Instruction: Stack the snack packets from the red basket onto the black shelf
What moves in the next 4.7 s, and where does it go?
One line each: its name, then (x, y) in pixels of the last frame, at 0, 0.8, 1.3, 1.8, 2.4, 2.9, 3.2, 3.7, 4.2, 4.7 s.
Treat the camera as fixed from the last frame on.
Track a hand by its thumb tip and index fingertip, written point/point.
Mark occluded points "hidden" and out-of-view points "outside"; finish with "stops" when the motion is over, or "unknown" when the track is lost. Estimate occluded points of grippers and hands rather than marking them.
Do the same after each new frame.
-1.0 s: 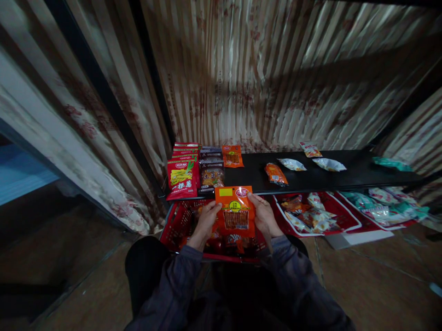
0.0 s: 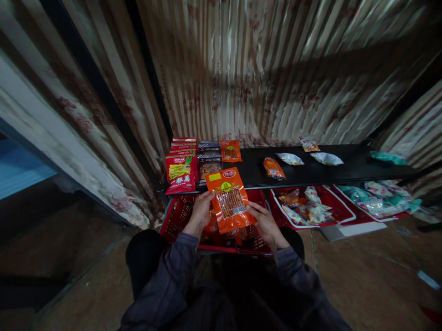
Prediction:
orange snack stick packet: (230, 200) (237, 184) (248, 198) (238, 204) (228, 210) (226, 209) (229, 207) (227, 211) (228, 200) (228, 191)
left hand: (218, 192)/(218, 191) (243, 195)/(244, 198) (227, 187)/(227, 186) (224, 179)/(223, 181) (210, 186)/(209, 187) (214, 196)/(211, 198) (217, 200)/(215, 201) (216, 201)/(216, 202) (216, 214)/(216, 210) (221, 209)/(221, 204)
right hand: (246, 207)/(245, 203) (239, 212)/(241, 198) (259, 204)/(258, 201) unknown

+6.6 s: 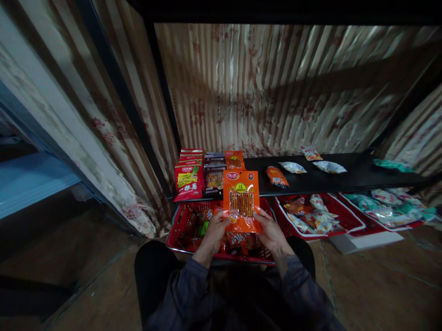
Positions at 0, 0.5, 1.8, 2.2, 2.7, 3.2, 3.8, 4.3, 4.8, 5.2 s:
orange snack stick packet: (242, 200) (246, 200) (250, 202) (251, 201) (253, 207) (257, 191) (247, 162) (238, 158) stops
left hand: (235, 219)/(235, 214) (239, 219)/(240, 215) (241, 204)/(239, 209) (241, 204)/(238, 207) (243, 203)/(240, 207) (249, 195)/(247, 192) (245, 170)/(243, 168) (239, 168)/(236, 163) stops
right hand: (251, 212)/(252, 207) (257, 211)/(259, 207) (261, 213)/(263, 210) (261, 212)/(264, 209) (263, 214)/(265, 212) (267, 201)/(268, 198) (253, 168)/(254, 165) (244, 164)/(244, 162) (242, 164)/(241, 163) (242, 166)/(241, 164)

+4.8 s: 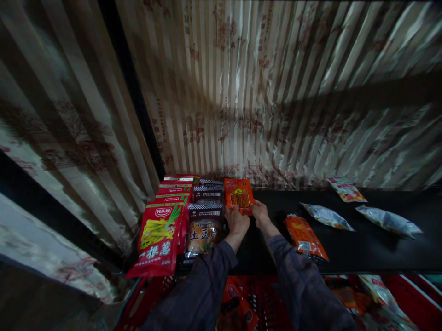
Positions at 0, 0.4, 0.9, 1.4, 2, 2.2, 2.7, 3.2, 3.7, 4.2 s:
left hand: (243, 215)/(238, 206) (243, 215)/(237, 206) (242, 210)/(239, 204) (245, 213)/(246, 211) (248, 219)/(246, 212) (244, 217)/(241, 211) (241, 218)/(239, 210) (242, 220)/(238, 210) stops

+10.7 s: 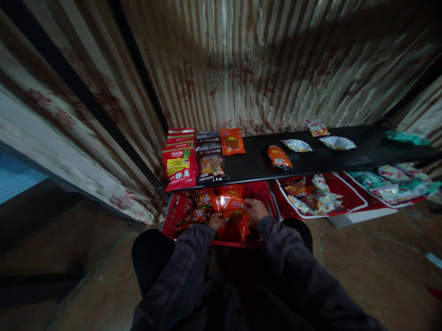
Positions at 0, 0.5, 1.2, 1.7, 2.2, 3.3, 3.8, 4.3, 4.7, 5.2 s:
orange snack stick packet: (235, 219) (231, 196) (232, 201) (236, 216) (237, 211) (238, 212) (240, 211) (236, 213) (237, 209) (232, 206)
left hand: (228, 217)/(228, 219) (223, 193)/(223, 197) (221, 190)/(221, 189) (225, 194)/(225, 200) (224, 199)/(223, 203) (225, 198)/(222, 203) (223, 189)/(222, 193) (220, 182)/(219, 187) (223, 197)/(224, 201) (222, 203)/(222, 205)
right hand: (241, 207)/(243, 204) (251, 182)/(258, 170) (249, 208)/(246, 205) (249, 209)/(244, 206) (250, 202)/(247, 202) (250, 201)/(248, 202) (251, 199)/(249, 199) (249, 200)/(246, 200) stops

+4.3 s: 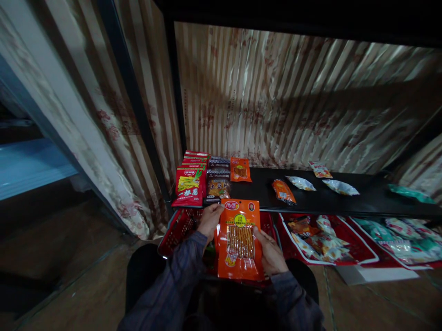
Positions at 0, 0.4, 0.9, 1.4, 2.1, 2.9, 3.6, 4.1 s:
orange snack stick packet: (240, 239) (241, 235) (237, 230) (234, 219) (240, 217) (243, 220) stops
left hand: (229, 204)/(227, 209) (229, 219)/(228, 224) (227, 225)/(227, 228) (225, 216)/(223, 217) (235, 234)/(233, 221) (236, 244)/(236, 224) (229, 232)/(225, 218) (243, 222)/(238, 210)
right hand: (254, 227)/(250, 227) (254, 225)/(251, 225) (252, 226)/(250, 226) (248, 241)/(246, 232) (251, 242)/(251, 230) (256, 240)/(254, 233) (256, 239)/(256, 233) (249, 238)/(250, 226)

